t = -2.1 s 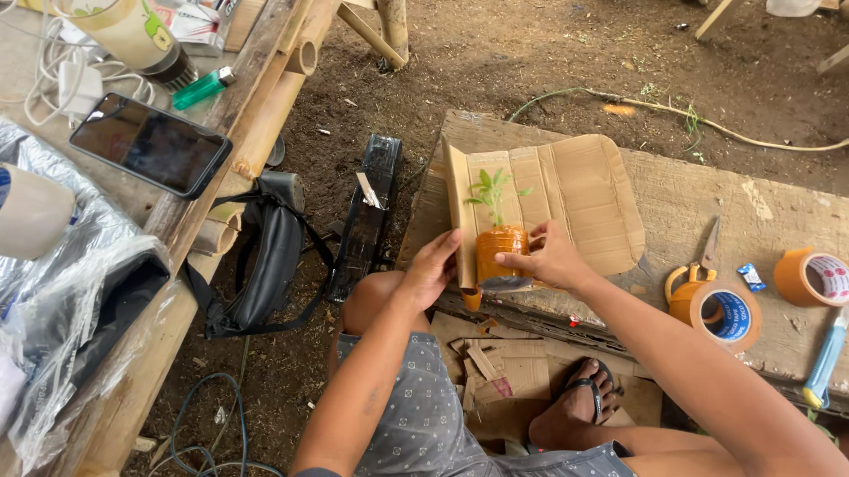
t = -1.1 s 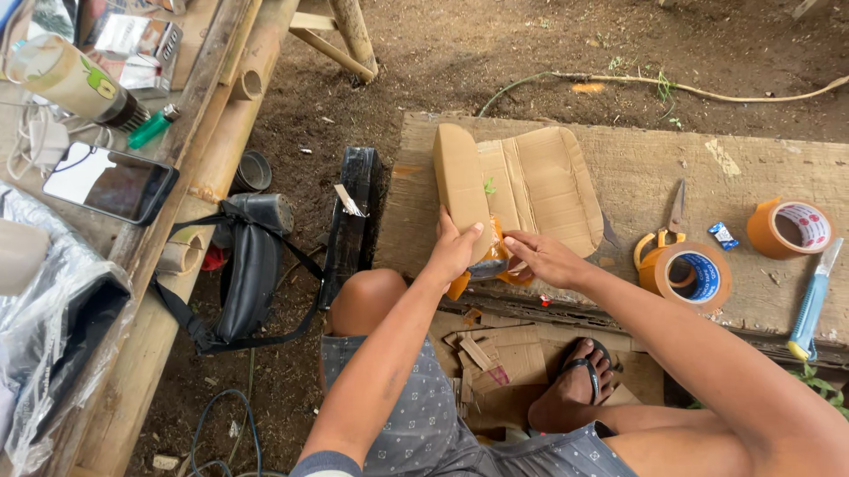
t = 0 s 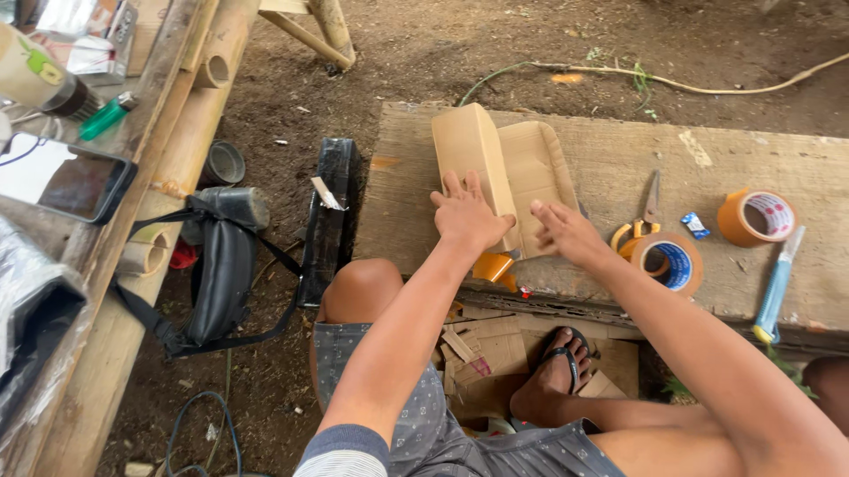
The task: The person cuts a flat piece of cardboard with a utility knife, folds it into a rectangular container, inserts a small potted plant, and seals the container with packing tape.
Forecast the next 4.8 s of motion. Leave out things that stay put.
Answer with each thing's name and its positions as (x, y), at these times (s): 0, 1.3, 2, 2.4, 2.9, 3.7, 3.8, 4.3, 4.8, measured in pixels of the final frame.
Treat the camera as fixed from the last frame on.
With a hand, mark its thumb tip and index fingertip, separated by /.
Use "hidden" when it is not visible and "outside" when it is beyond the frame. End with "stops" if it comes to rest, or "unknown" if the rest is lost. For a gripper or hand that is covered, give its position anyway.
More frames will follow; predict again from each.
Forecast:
brown cardboard sheet: (501, 179) (500, 181) (490, 184) (497, 184) (489, 180) (518, 175) stops
left hand: (512, 222)/(463, 172) (510, 223)/(469, 177) (506, 233)/(467, 175) (508, 231)/(469, 174) (502, 210)/(478, 175) (535, 232)/(515, 171) (539, 232)/(524, 170) (543, 230)/(530, 171) (523, 213)/(497, 175)
right hand: (537, 204)/(534, 217) (501, 216)/(500, 244) (510, 167)/(501, 170) (540, 187)/(554, 184) (513, 172)/(523, 178) (565, 175)/(547, 184) (567, 176)/(552, 185) (546, 211)/(544, 208) (530, 203)/(535, 223)

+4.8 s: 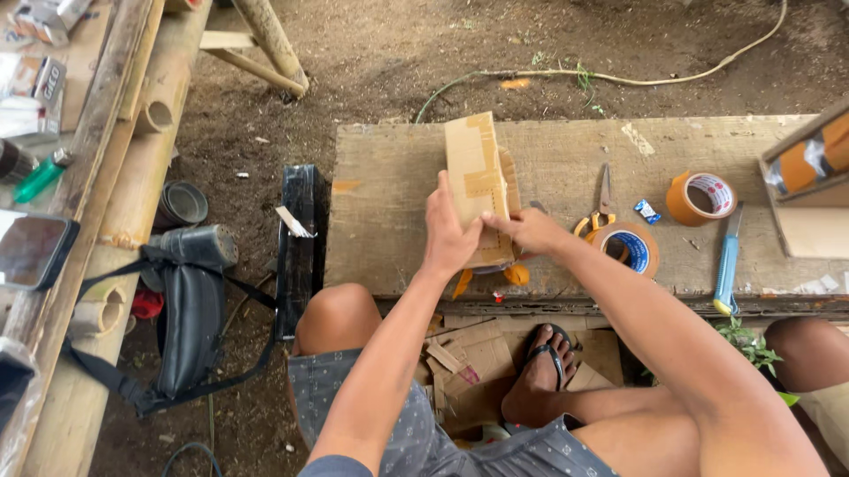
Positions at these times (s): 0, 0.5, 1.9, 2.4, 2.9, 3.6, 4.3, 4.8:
left hand: (485, 219)/(455, 186) (475, 216)/(437, 194) (468, 222)/(439, 193) (504, 230)/(468, 192) (506, 232)/(469, 194) (502, 230)/(447, 175) (501, 233)/(451, 175) (505, 231)/(455, 173)
right hand: (490, 209)/(499, 227) (484, 219)/(492, 231) (469, 228)/(483, 215) (527, 251)/(517, 241) (529, 262)/(523, 245) (512, 215)/(497, 233) (573, 191)/(566, 187) (552, 222)/(565, 215)

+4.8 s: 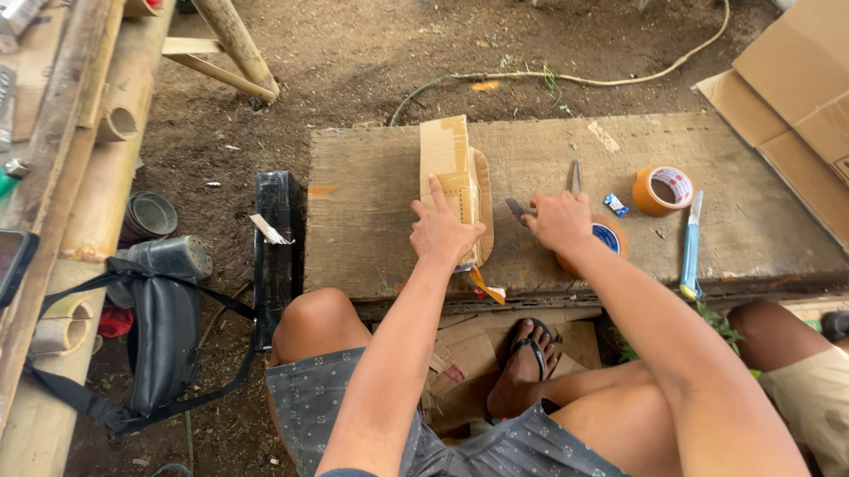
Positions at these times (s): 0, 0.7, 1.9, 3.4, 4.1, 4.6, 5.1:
loose gray utility knife blade: (517, 211) (508, 186) hidden hidden hidden hidden hidden
left hand: (481, 229)/(430, 174) (477, 230)/(423, 174) (463, 215)/(462, 185) (469, 216)/(467, 183) (473, 210)/(471, 177) (485, 217)/(472, 176) (480, 225)/(467, 181)
right hand: (525, 219)/(537, 212) (498, 195)/(503, 197) (475, 154)/(478, 153) (470, 179)/(470, 180) (479, 241)/(479, 243) (504, 255)/(505, 259) (478, 160)/(482, 165)

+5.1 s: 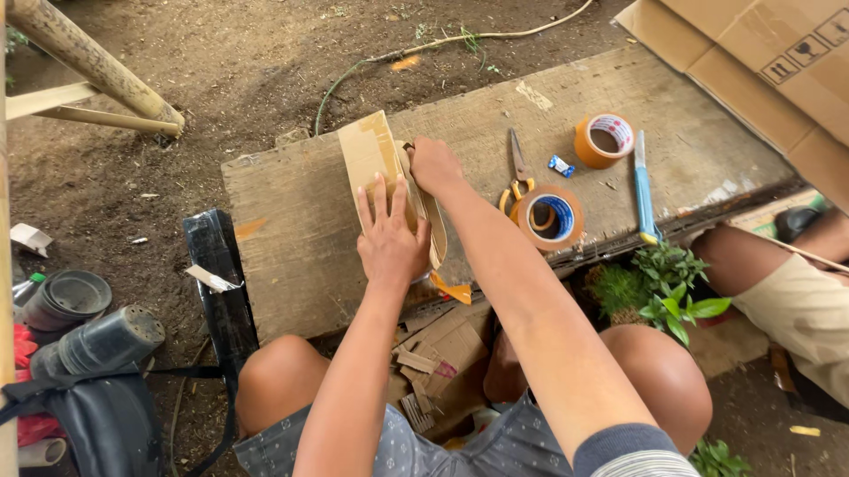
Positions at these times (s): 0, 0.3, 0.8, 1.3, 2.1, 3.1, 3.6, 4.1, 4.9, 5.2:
brown cardboard sheet: (390, 191) (390, 194) (387, 187) (391, 188) (372, 196) (381, 198) (387, 201) stops
left hand: (424, 220)/(398, 178) (419, 224)/(397, 183) (414, 212)/(399, 174) (430, 220)/(400, 168) (379, 232)/(342, 186) (396, 191)/(391, 168) (403, 211)/(393, 189) (416, 210)/(410, 185) (414, 218)/(404, 191) (417, 217)/(407, 192)
right hand: (408, 148)/(414, 152) (399, 145)/(396, 147) (423, 221)/(424, 219) (474, 228)/(472, 226) (386, 223)/(391, 206) (423, 185)/(441, 165) (404, 154)/(419, 151) (409, 153)/(424, 141) (438, 197)/(441, 191) (439, 198)/(447, 192)

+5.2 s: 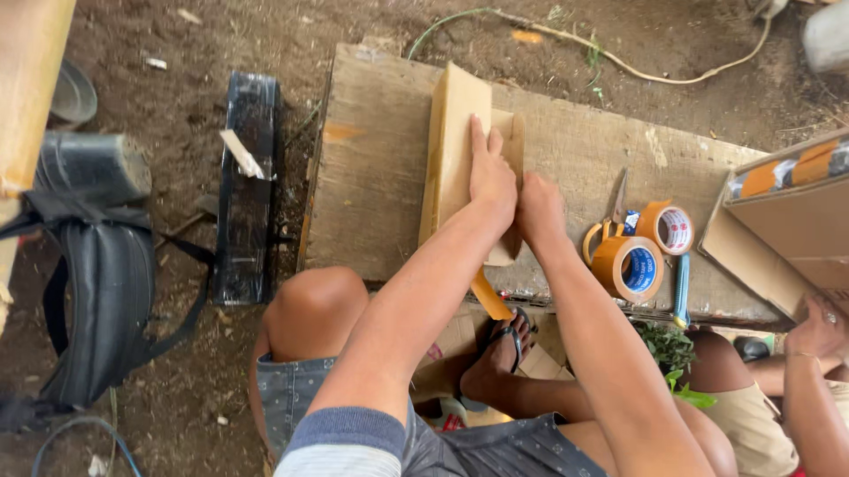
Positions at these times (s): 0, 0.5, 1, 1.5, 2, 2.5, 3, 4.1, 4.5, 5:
brown cardboard sheet: (471, 170) (469, 164) (468, 164) (458, 166) (438, 165) (441, 165) (434, 162) (427, 164) stops
left hand: (500, 204)/(497, 173) (489, 210)/(493, 171) (489, 203)/(495, 166) (486, 207)/(487, 152) (459, 202)/(468, 164) (488, 183)/(463, 171) (480, 165)/(492, 111) (466, 182)/(467, 147) (454, 184)/(462, 153) (459, 185)/(476, 133)
right hand: (512, 192)/(522, 189) (502, 230)/(518, 222) (495, 244)/(499, 242) (505, 221)/(490, 225) (466, 222)/(456, 221) (495, 183)/(471, 180) (467, 183)/(460, 177) (477, 112)/(462, 131) (476, 128)/(462, 139) (467, 173)/(457, 173)

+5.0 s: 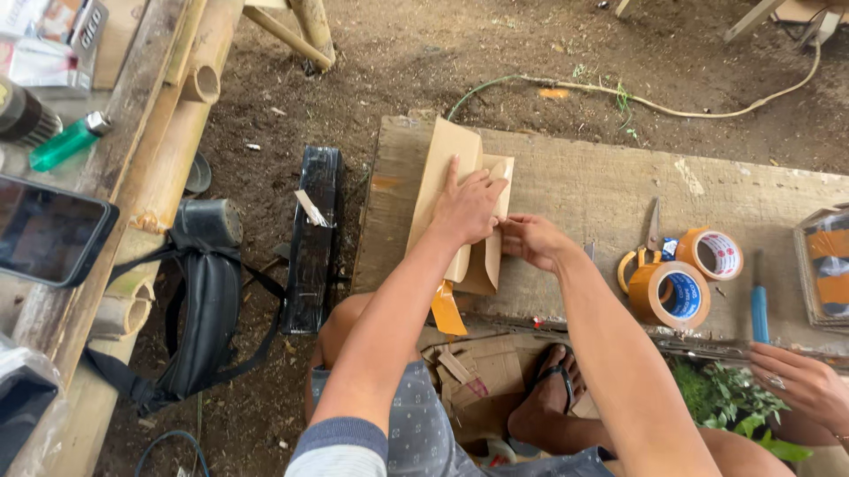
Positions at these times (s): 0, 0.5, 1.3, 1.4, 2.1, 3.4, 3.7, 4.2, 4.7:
brown cardboard sheet: (462, 207) (461, 206) (463, 208) (462, 206) (460, 206) (456, 204) (454, 207) (440, 207) (441, 205)
left hand: (493, 225)/(505, 179) (490, 213)/(504, 196) (493, 214)/(503, 204) (490, 212)/(502, 205) (488, 207)/(484, 206) (478, 211)/(484, 160) (472, 207)/(479, 158) (447, 166)/(411, 141) (426, 183)/(413, 171)
right hand: (502, 216)/(493, 216) (494, 253)/(484, 247) (482, 280)/(475, 278) (483, 281)/(476, 279) (497, 217)/(488, 214) (500, 178)/(490, 188) (485, 159)/(481, 168) (472, 223)/(510, 179) (447, 219)/(447, 219)

